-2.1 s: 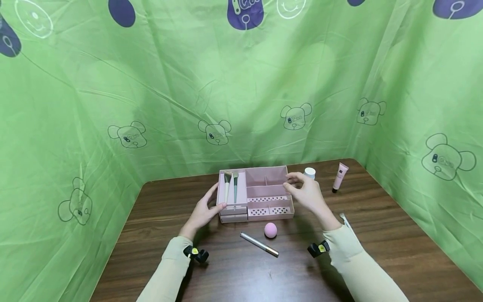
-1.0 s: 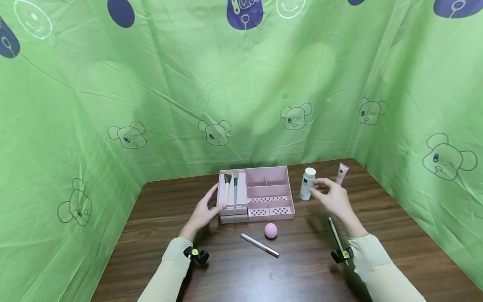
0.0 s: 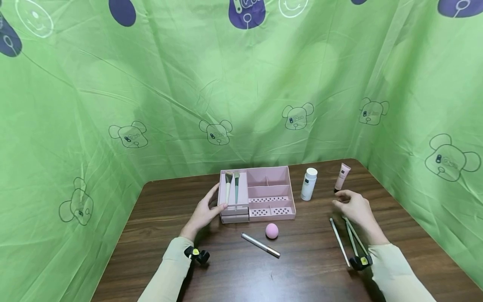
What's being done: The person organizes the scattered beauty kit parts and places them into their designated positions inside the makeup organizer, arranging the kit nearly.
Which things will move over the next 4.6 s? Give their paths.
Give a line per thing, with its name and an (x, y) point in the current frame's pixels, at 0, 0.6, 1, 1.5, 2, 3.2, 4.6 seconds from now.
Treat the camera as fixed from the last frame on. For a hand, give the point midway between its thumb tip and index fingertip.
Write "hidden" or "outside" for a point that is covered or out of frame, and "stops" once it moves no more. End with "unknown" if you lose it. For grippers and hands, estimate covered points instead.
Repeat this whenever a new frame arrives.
cream-handled makeup brush: (358, 241) (358, 241) (358, 241) (360, 242) (360, 242) (360, 237) (320, 206)
right hand: (336, 198) (344, 210) (345, 216) (349, 223) (352, 224) (349, 220) (314, 185)

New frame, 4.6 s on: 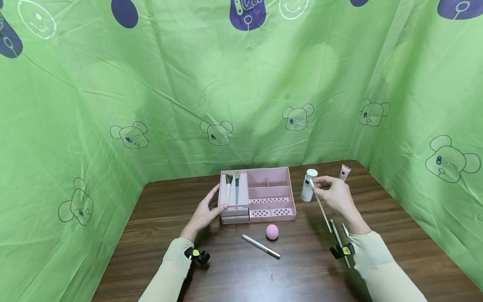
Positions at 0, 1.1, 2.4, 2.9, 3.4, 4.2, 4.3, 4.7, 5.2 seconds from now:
cream-handled makeup brush: (321, 206) (286, 185) (265, 181) (257, 178) (251, 179) (243, 193) stops
right hand: (314, 185) (281, 169) (260, 163) (253, 163) (247, 164) (244, 168) (244, 167) (245, 168) (248, 167)

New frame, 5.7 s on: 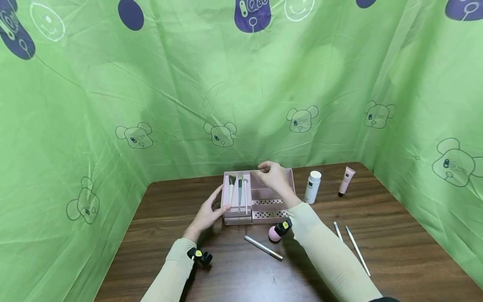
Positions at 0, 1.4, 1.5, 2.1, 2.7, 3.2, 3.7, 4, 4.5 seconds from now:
right hand: (256, 170) (280, 182) (283, 183) (297, 189) (314, 194) (323, 197) (330, 201) (334, 203) (339, 211)

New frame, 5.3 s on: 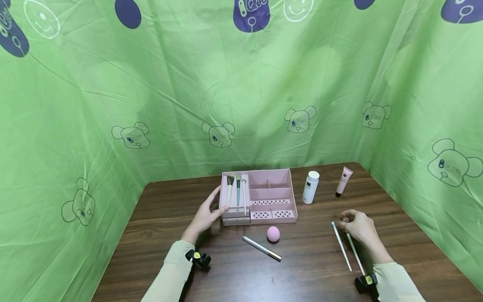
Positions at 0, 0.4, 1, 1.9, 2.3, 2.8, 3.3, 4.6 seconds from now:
slim white makeup brush: (355, 251) (354, 250) (349, 247) (349, 241) (340, 232) (323, 220) (309, 207) (277, 188)
right hand: (342, 222) (348, 226) (348, 230) (345, 220) (336, 207) (320, 196) (306, 184) (274, 166)

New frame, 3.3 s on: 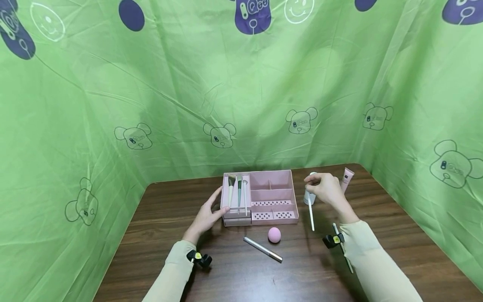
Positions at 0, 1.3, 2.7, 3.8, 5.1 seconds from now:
slim white makeup brush: (310, 208) (278, 189) (256, 181) (247, 182) (242, 194)
right hand: (307, 185) (275, 167) (255, 161) (246, 162) (247, 163)

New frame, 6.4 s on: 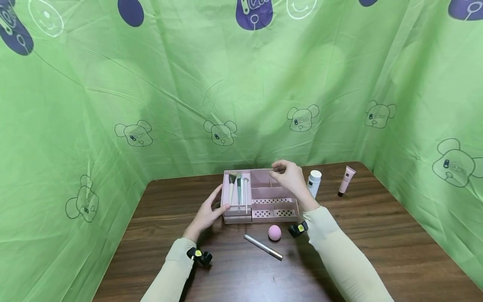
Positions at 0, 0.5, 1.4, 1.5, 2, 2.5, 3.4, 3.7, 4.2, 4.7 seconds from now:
slim white makeup brush: (337, 232) (337, 232) (337, 232) (337, 232) (337, 232) (337, 232) (337, 232) (337, 232) (342, 250) (342, 251)
right hand: (270, 170) (287, 178) (312, 190) (315, 191) (324, 200) (330, 206) (334, 217) (335, 222) (336, 226) (338, 228)

